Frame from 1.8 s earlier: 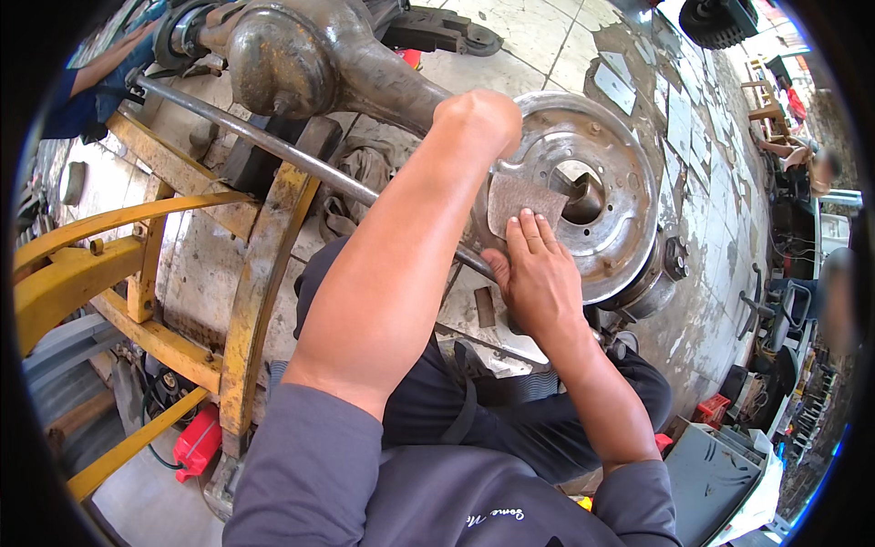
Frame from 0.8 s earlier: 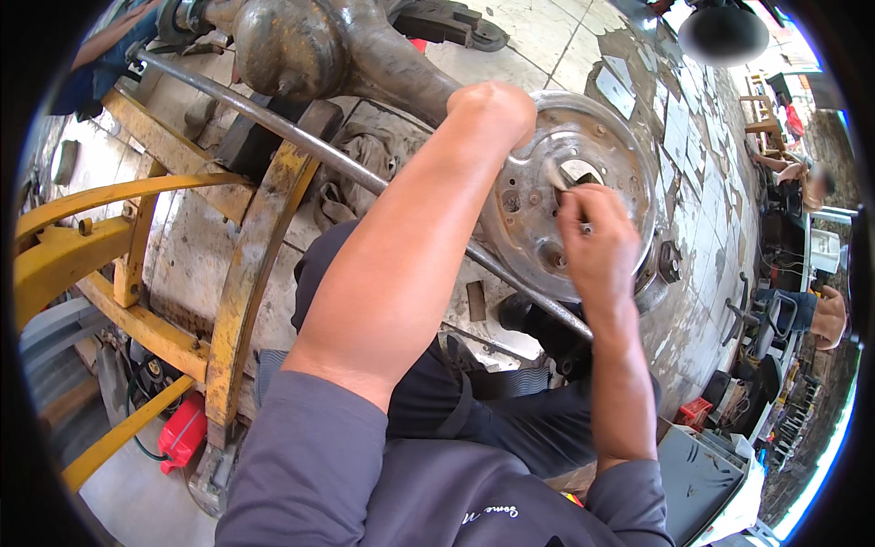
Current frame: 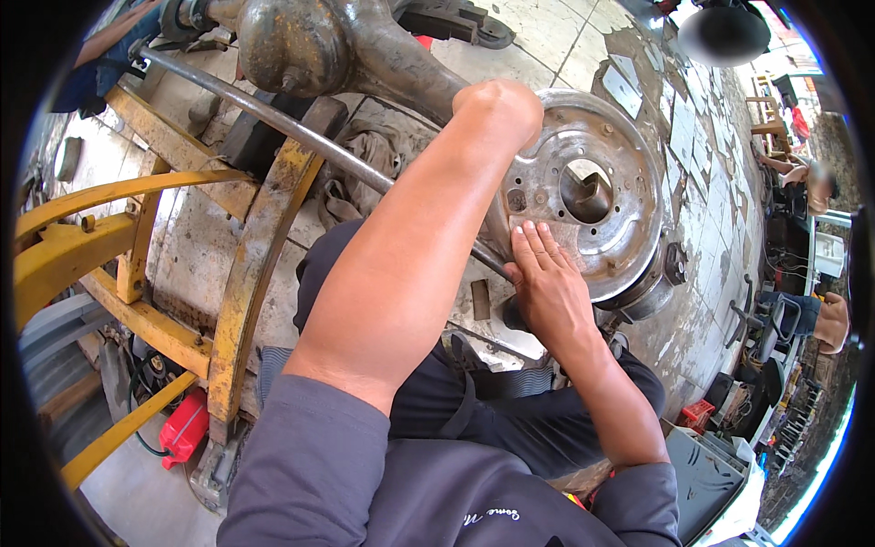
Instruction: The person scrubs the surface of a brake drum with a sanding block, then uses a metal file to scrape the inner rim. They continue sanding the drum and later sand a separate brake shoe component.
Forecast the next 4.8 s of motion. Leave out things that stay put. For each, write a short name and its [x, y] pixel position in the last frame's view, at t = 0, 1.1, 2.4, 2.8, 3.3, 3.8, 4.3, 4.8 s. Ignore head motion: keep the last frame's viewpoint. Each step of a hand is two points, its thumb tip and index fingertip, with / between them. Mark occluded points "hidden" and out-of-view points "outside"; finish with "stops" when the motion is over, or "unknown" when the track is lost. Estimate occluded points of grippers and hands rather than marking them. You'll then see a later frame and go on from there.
reddish-brown sandpaper piece: [547, 241] [549, 241] [532, 232] [532, 233] [531, 229] [532, 243] [533, 231] [533, 236]
right hand: [506, 264]/[518, 228] [501, 253]/[515, 223] [483, 240]/[503, 207] [485, 241]/[501, 209] [482, 238]/[502, 205] [484, 246]/[502, 214] stops

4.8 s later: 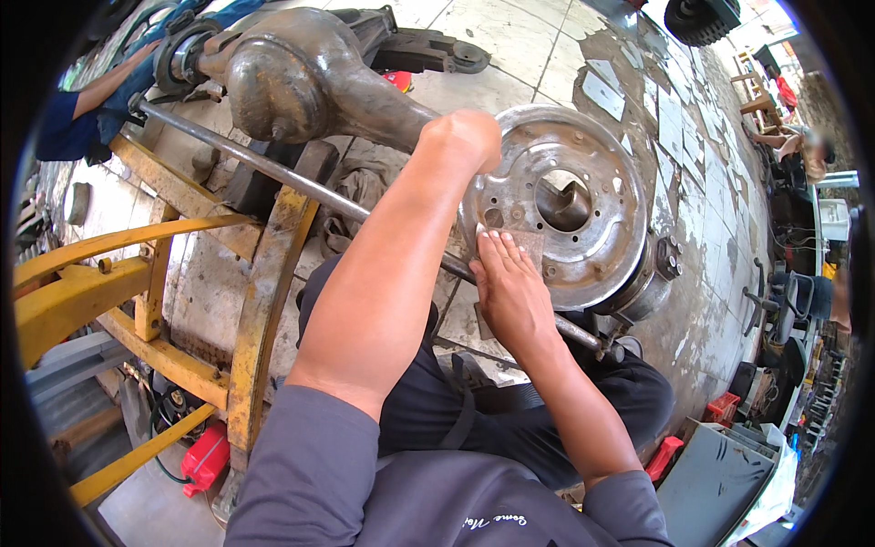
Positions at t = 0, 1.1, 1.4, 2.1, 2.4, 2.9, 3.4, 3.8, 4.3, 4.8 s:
reddish-brown sandpaper piece: [517, 252] [514, 245] [513, 247] [516, 254] [512, 236] [607, 214] [560, 155] [447, 87] [448, 82] [456, 86]
round gray metal backing plate: hidden hidden hidden hidden hidden hidden [635, 366] [635, 366] [625, 366] [621, 381]
left hand: [495, 162]/[469, 157] [494, 162]/[468, 158] [495, 161]/[466, 158] [492, 159]/[463, 156] [495, 160]/[465, 154] [586, 201]/[571, 184] [562, 151]/[554, 146] [431, 75]/[437, 72] [437, 68]/[440, 68] [448, 75]/[447, 74]
right hand: [474, 265]/[486, 232] [470, 262]/[482, 229] [469, 261]/[483, 228] [473, 263]/[485, 231] [497, 235]/[501, 217] [660, 205]/[633, 184] [709, 307]/[702, 295] [608, 339]/[613, 338] [603, 345]/[623, 344] [596, 349]/[605, 354]

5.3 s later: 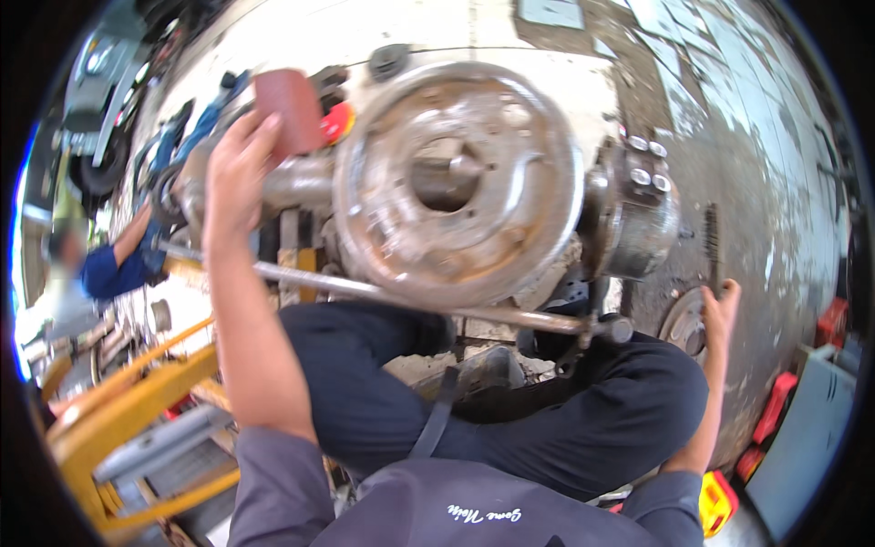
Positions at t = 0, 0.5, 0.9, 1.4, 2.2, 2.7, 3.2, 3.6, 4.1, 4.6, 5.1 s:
reddish-brown sandpaper piece: [288, 112] [272, 100] [266, 86] [285, 87] [377, 117] [376, 116] [378, 118] [386, 116] [380, 119] stops
wooden-handled wire brush: [712, 257] [465, 263] [398, 246] [388, 247] [422, 218] [419, 215] [429, 213] [420, 206] [406, 220] [431, 212] [423, 212]
left hand: [271, 119]/[271, 116] [273, 119]/[280, 113] [269, 106]/[279, 101] [289, 109]/[292, 102] [370, 152]/[367, 148] [370, 151]/[370, 152] [362, 168]/[371, 156] [373, 151]/[376, 149] [370, 149]/[371, 149] stops
right hand: [705, 286]/[722, 276] [561, 333]/[546, 284] [448, 300]/[435, 263] [443, 305]/[432, 264] [471, 277]/[452, 225] [482, 270]/[460, 220] [485, 264]/[464, 213] [483, 256]/[457, 209] [492, 250]/[448, 219] [517, 248]/[473, 211] [496, 264]/[461, 219]

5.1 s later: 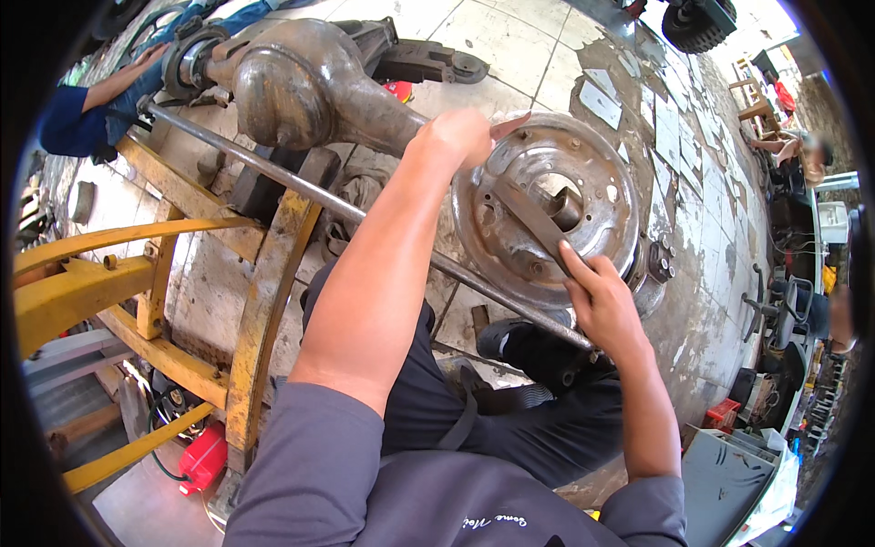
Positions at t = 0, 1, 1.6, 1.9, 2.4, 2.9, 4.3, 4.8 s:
reddish-brown sandpaper piece: [507, 126] [509, 129] [502, 127] [499, 122] [479, 134] [474, 144] [480, 144] [513, 162]
wooden-handled wire brush: [537, 224] [505, 255] [505, 228] [573, 252] [595, 244] [610, 237] [597, 276] [525, 251]
left hand: [487, 144]/[476, 142] [488, 144]/[476, 143] [487, 144]/[474, 142] [482, 141]/[471, 137] [469, 152]/[457, 150] [465, 158]/[459, 166] [463, 158]/[446, 145] [490, 167]/[479, 159]
right hand: [570, 285]/[564, 243] [502, 325]/[515, 277] [490, 296]/[512, 251] [562, 309]/[600, 266] [582, 288]/[603, 265] [595, 272]/[601, 257] [592, 333]/[607, 301] [558, 302]/[564, 261]

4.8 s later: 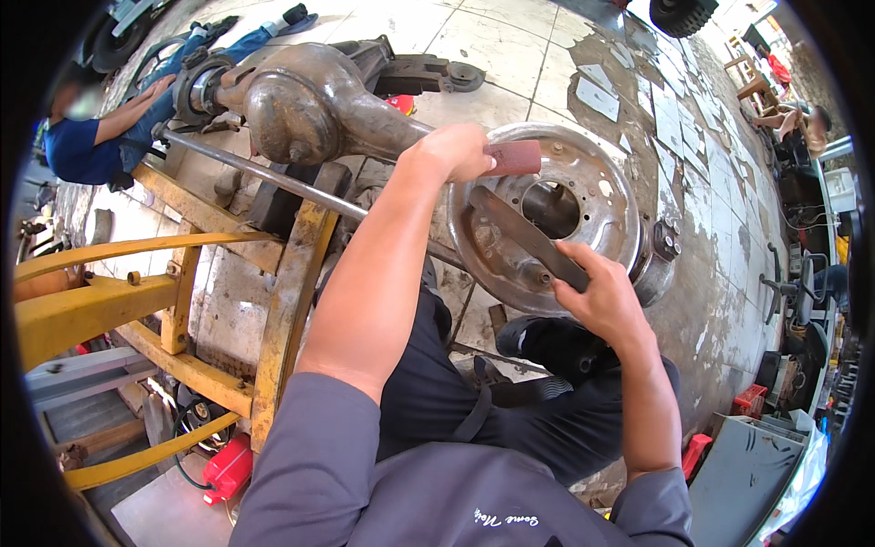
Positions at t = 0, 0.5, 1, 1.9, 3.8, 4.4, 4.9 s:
reddish-brown sandpaper piece: [511, 157] [520, 174] [517, 176] [583, 219] [505, 223] [522, 214] [496, 221]
wooden-handled wire brush: [529, 239] [701, 286] [643, 354] hidden hidden hidden hidden
left hand: [489, 164]/[479, 158] [499, 181]/[491, 170] [505, 186]/[490, 179] [552, 205]/[562, 197] [533, 123]/[533, 105] [484, 146]/[471, 137] [486, 172]/[471, 170]
right hand: [565, 286]/[567, 247] [691, 328]/[701, 313] [647, 362]/[653, 364] [577, 234]/[579, 227] [524, 229]/[521, 224] [535, 218]/[531, 210] [516, 224]/[509, 215]

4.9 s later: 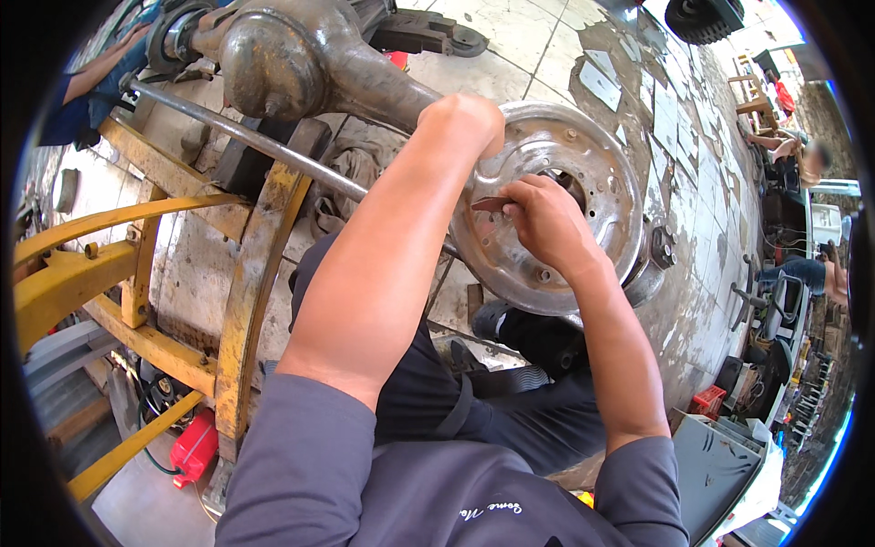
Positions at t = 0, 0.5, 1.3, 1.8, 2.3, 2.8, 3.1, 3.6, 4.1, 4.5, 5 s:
reddish-brown sandpaper piece: [492, 204] [499, 208] [510, 204] [535, 204] [538, 209] [536, 213] [532, 205] [525, 198] [514, 188] [518, 193] [524, 200]
right hand: [513, 209]/[507, 199] [517, 208]/[508, 202] [530, 205]/[519, 197] [536, 212]/[544, 186] [532, 211]/[541, 214] [530, 210]/[537, 213] [527, 204]/[533, 207] [522, 198]/[529, 201] [514, 193]/[520, 189] [519, 199]/[524, 195] [522, 203]/[529, 200]

